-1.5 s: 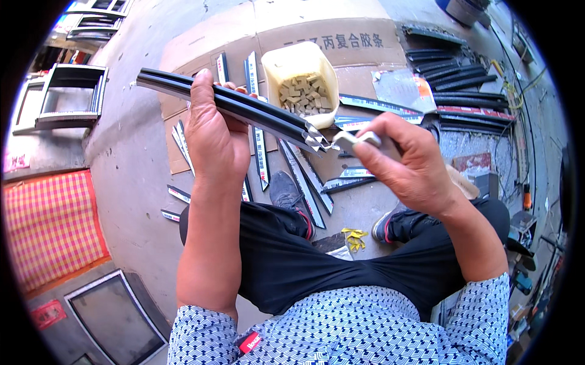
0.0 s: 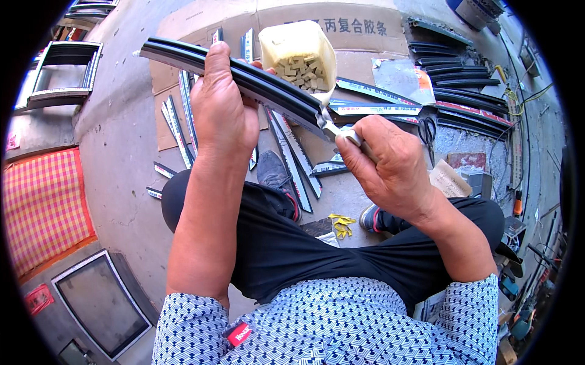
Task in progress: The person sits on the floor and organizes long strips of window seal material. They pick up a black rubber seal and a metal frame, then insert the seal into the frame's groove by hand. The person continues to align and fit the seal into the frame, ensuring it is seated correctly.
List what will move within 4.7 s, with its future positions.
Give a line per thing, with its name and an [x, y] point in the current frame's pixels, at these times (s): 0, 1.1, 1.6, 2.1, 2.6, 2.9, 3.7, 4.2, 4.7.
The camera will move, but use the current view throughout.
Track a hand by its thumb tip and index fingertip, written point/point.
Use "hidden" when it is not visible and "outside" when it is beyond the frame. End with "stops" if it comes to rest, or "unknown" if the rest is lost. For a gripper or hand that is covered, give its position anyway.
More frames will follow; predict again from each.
pair of black metal frame strips: [239, 80] [239, 83] [233, 90] [239, 96] [250, 95] [240, 95] [216, 97] [213, 95] [216, 87]
white plastic corner connector: [342, 134] [332, 144] [317, 157] [318, 163] [322, 155] [319, 143] [268, 150] [273, 149] [286, 151]
left hand: [212, 45]/[233, 59] [226, 36]/[237, 43] [213, 40]/[221, 47] [226, 42]/[232, 55] [244, 46]/[246, 56] [229, 45]/[231, 56] [182, 46]/[185, 59] [181, 50]/[190, 52] [175, 49]/[188, 52]
right hand: [345, 143]/[363, 150] [328, 155]/[340, 160] [318, 165]/[332, 169] [315, 185]/[335, 155] [311, 179]/[330, 148] [317, 160]/[335, 137] [333, 148]/[340, 120] [325, 159]/[346, 136] [322, 165]/[342, 153]

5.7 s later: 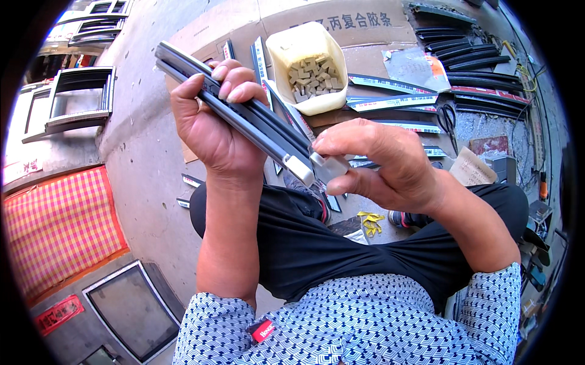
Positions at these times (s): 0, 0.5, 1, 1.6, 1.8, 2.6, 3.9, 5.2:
pair of black metal frame strips: [238, 111] [249, 114] [248, 97] [335, 128] [334, 124] [286, 70] [221, 77] [226, 64]
white plastic corner connector: [299, 171] [303, 182] [328, 189] hidden hidden [201, 12] hidden hidden
white plastic corner connector: [331, 167] [330, 178] [338, 174] hidden hidden [211, 2] hidden hidden
left hand: [193, 80]/[209, 70] [212, 79]/[229, 68] [233, 77]/[245, 61] [342, 141]/[337, 118] [337, 139]/[335, 110] [304, 57]/[317, 70] [253, 72]/[260, 77] [247, 65]/[262, 71]
right hand: [329, 196]/[319, 148] [330, 206]/[307, 135] [338, 197]/[318, 121] [394, 103]/[373, 87] [392, 115]/[389, 105] [327, 135]/[333, 148] [334, 102]/[330, 97] [326, 89]/[329, 81]

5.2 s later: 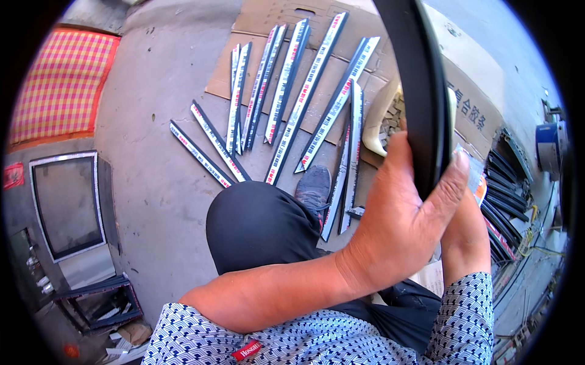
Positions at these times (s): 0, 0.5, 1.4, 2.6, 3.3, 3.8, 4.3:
pair of black metal frame strips: [425, 100] [415, 143] [418, 160] [410, 153] [409, 148] [412, 150] [418, 155]
white plastic corner connector: hidden hidden [400, 15] [369, 4] outside outside outside
white plastic corner connector: hidden hidden [412, 25] [385, 11] [372, 2] [371, 4] outside
white plastic corner connector: hidden [445, 124] [458, 258] [445, 258] [444, 259] [443, 261] [441, 253]
left hand: [463, 163]/[443, 151] [442, 118]/[437, 133] [437, 108]/[424, 127] [427, 101]/[416, 120] [426, 100]/[412, 111] [429, 102]/[419, 115] [437, 111]/[427, 129]
right hand: [398, 135]/[405, 130] [442, 113]/[439, 116] [452, 271]/[460, 256] [436, 266]/[448, 267] [437, 264]/[445, 266] [437, 264]/[448, 266] [434, 259]/[442, 263]

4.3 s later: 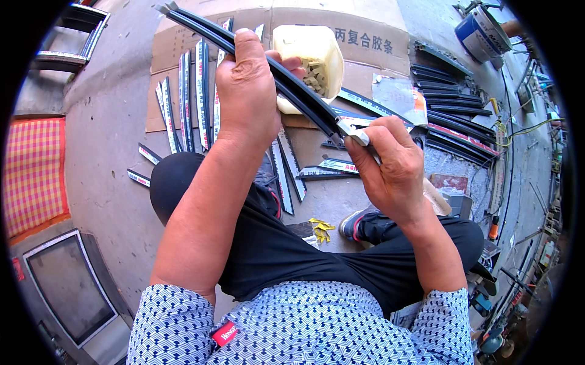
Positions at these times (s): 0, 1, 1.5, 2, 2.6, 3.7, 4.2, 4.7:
pair of black metal frame strips: [263, 68] [276, 87] [262, 77] [258, 71] [252, 63] [256, 68] [256, 69] [260, 68]
white plastic corner connector: [161, 9] hidden hidden [166, 21] [153, 27] [157, 25] [159, 24] [165, 19]
white plastic corner connector: [172, 5] hidden hidden [174, 17] [161, 22] [165, 19] [168, 19] [174, 14]
white plastic corner connector: [353, 134] [339, 154] [333, 117] [334, 112] [336, 105] [336, 102] [337, 104] [338, 111]
white plastic corner connector: hidden hidden [369, 144] [373, 148] [363, 138] [358, 136] [349, 133] [344, 137]
left hand: [241, 29]/[267, 49] [276, 43]/[286, 69] [248, 37]/[260, 56] [242, 37]/[255, 54] [234, 36]/[253, 49] [231, 33]/[247, 47] [233, 32]/[248, 47] [238, 32]/[253, 49]
right hand: [351, 144]/[361, 143] [344, 162]/[356, 153] [369, 131]/[361, 134] [365, 143]/[367, 128] [361, 149]/[357, 120] [356, 143]/[359, 133] [351, 145]/[355, 131] [345, 148]/[354, 142]

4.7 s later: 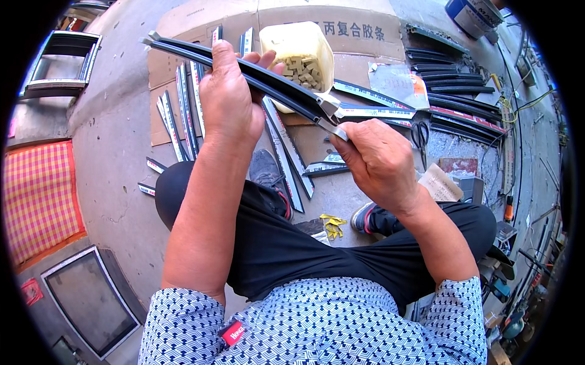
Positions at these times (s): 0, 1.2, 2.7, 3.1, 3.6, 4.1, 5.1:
pair of black metal frame strips: [245, 73] [275, 95] [276, 81] [280, 79] [285, 78] [289, 77] [282, 75]
white plastic corner connector: [146, 41] [220, 5] hidden hidden hidden hidden hidden
white plastic corner connector: [154, 36] [232, 6] hidden hidden hidden hidden hidden
white plastic corner connector: [328, 104] hidden [304, 146] [304, 147] [308, 147] stops
white plastic corner connector: [335, 130] [324, 136] [294, 146] [295, 146] [299, 147] stops
left hand: [216, 43]/[236, 55] [255, 50]/[259, 68] [283, 46]/[283, 53] [290, 48]/[289, 55] [294, 49]/[293, 55] [299, 48]/[299, 55] [292, 48]/[292, 54]
right hand: [338, 141]/[345, 134] [309, 165]/[310, 136] [364, 150]/[362, 145] [372, 181]/[373, 178] [380, 197]/[392, 181] [372, 204]/[389, 182] [372, 204]/[390, 181]

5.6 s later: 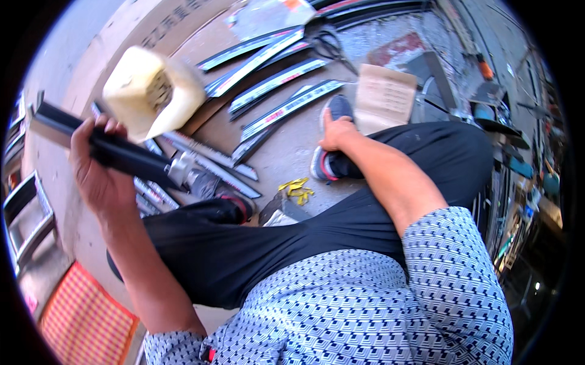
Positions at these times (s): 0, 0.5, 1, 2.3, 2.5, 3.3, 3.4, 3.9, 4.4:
pair of black metal frame strips: [105, 148] [93, 170] [87, 180] [88, 178] [90, 173] stops
white plastic corner connector: [186, 162] [165, 165] [161, 170] [166, 172] [169, 170] [156, 172] [156, 172] [158, 169] hidden
white plastic corner connector: [178, 171] [159, 175] [156, 182] [161, 184] [164, 182] [148, 183] [147, 183] [149, 181] [167, 180]
left hand: [87, 124]/[92, 123] [63, 152]/[69, 150] [55, 167]/[62, 161] [55, 166]/[63, 157] [55, 162]/[64, 153] [61, 155]/[67, 154] [61, 154]/[67, 153] [62, 151]/[68, 150] [62, 151]/[69, 146]

